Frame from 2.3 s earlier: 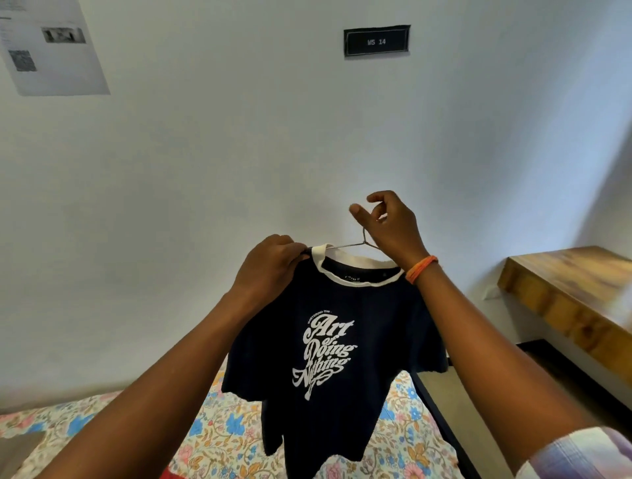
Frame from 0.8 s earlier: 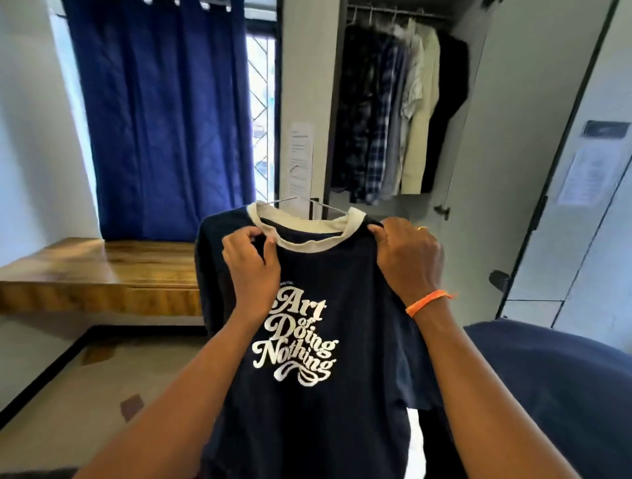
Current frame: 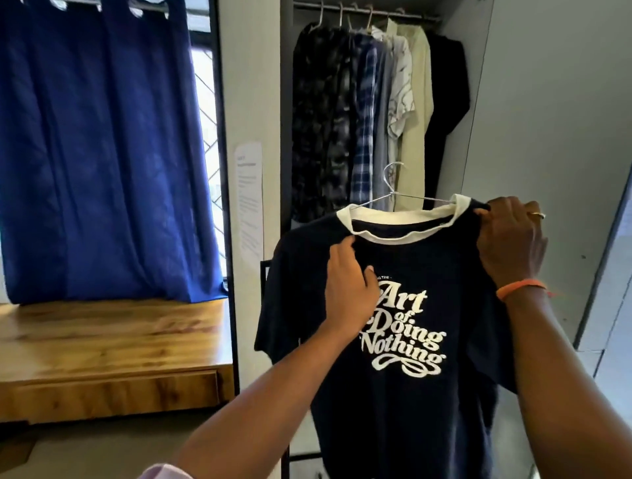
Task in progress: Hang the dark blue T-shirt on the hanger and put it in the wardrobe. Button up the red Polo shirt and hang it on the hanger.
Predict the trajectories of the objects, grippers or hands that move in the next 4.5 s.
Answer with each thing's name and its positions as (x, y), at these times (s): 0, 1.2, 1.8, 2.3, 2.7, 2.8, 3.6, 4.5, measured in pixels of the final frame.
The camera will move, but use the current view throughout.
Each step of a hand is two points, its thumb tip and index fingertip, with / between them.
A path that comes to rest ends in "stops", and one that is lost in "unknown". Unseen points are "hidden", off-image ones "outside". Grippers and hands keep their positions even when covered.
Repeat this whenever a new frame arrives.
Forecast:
dark blue printed T-shirt: (395, 341) (324, 176) (309, 122) (312, 112) (310, 116) (307, 118) (353, 157) hidden
wire hanger: (394, 194) (308, 98) (293, 47) (300, 33) hidden hidden hidden hidden
left hand: (368, 266)/(354, 236) (311, 128)/(306, 122) (302, 81)/(301, 71) (305, 69)/(308, 64) (307, 75)/(307, 73) (307, 78)/(308, 74) (304, 133)/(305, 128) unknown
right hand: (485, 204)/(495, 215) (333, 101)/(334, 96) (315, 46)/(316, 38) (320, 31)/(322, 21) (325, 37)/(327, 27) (328, 44)/(331, 36) (310, 129)/(303, 137) unknown

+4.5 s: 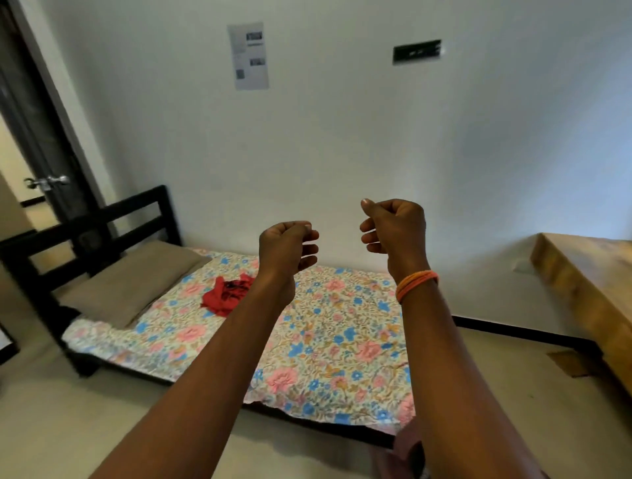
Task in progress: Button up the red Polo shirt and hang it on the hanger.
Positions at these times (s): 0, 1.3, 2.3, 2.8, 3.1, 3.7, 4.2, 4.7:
wire hanger: hidden hidden (364, 323) (345, 316) (333, 311) (309, 302) stops
left hand: (306, 226)/(312, 225) (311, 286)/(313, 289) (332, 319)/(326, 316) (311, 302)/(311, 301) (244, 282)/(244, 282) (217, 283)/(217, 286) (233, 285)/(228, 293) (237, 302)/(235, 301)
right hand: (366, 200)/(365, 215) (334, 280)/(337, 281) (361, 297)/(373, 295) unknown

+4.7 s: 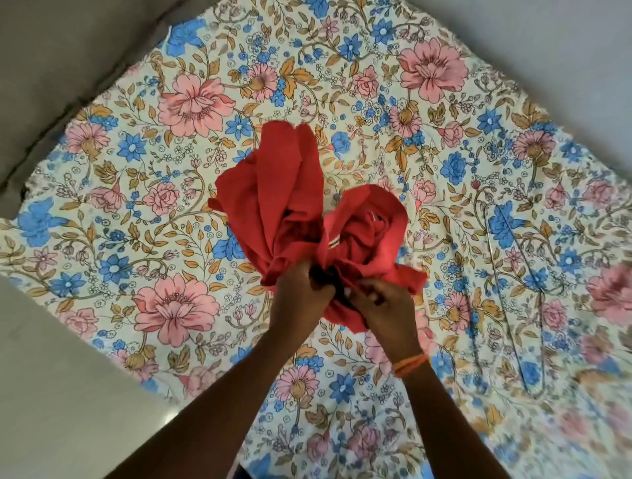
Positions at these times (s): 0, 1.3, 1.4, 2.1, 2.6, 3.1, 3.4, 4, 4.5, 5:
left hand: (331, 285)/(326, 277) (397, 311)/(398, 318) (403, 316)/(404, 323) (381, 329)/(388, 337) (391, 330)/(391, 338) (383, 330)/(379, 338) (375, 329)/(376, 333) (362, 319)/(371, 307) (387, 300)/(386, 308) (384, 308)/(388, 317)
right hand: (347, 287)/(349, 288) (414, 321)/(416, 328) (408, 322)/(410, 324) (392, 346)/(386, 337) (395, 343)/(393, 338) (391, 340)/(386, 344) (386, 338)/(384, 339) (396, 309)/(398, 326) (393, 306)/(390, 315) (401, 316)/(398, 320)

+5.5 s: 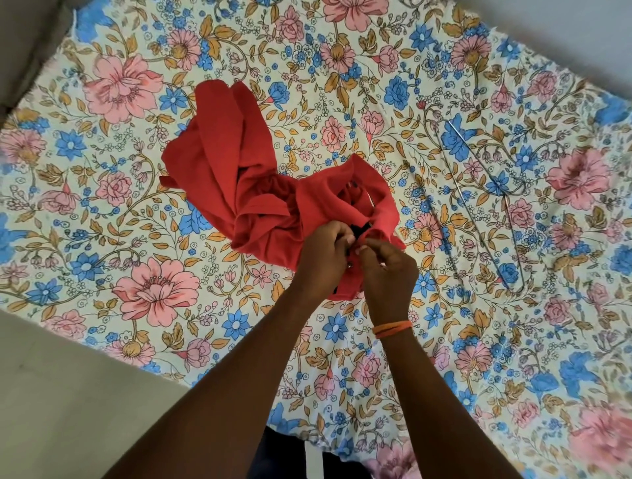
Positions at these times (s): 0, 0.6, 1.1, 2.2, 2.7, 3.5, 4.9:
left hand: (347, 235)/(353, 242) (361, 229)/(352, 239) (347, 224)/(352, 235) (351, 243)/(341, 238) (334, 197)/(316, 197) (345, 190)/(323, 186) (302, 215)/(301, 192)
right hand: (365, 246)/(359, 243) (362, 241)/(362, 234) (354, 239)/(353, 235) (359, 200)/(358, 203) (312, 226)/(305, 226) (358, 196)/(365, 172) (360, 210)/(374, 221)

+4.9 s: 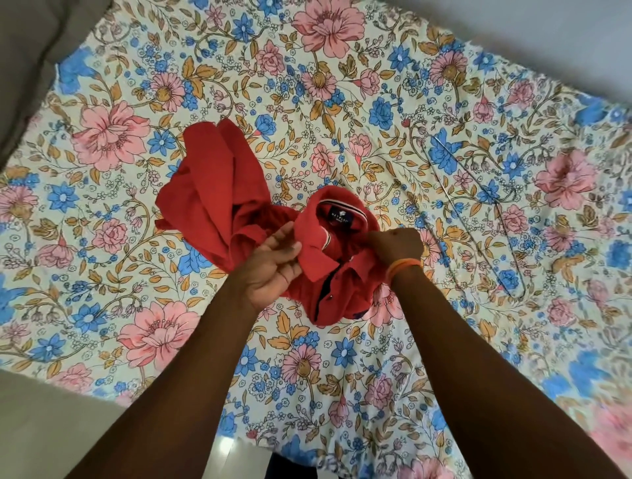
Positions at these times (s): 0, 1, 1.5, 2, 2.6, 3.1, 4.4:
red polo shirt: (278, 235) (280, 233) (285, 230) (306, 227) hidden hidden hidden
wire hanger: (477, 211) (476, 199) (469, 226) (518, 148) hidden hidden hidden
left hand: (301, 248)/(298, 226) (322, 223)/(313, 223) (328, 203)/(321, 202) (382, 178)/(383, 179) unknown
right hand: (358, 235)/(373, 245) (478, 233)/(497, 206) (463, 231)/(471, 225) (528, 162)/(516, 162) unknown

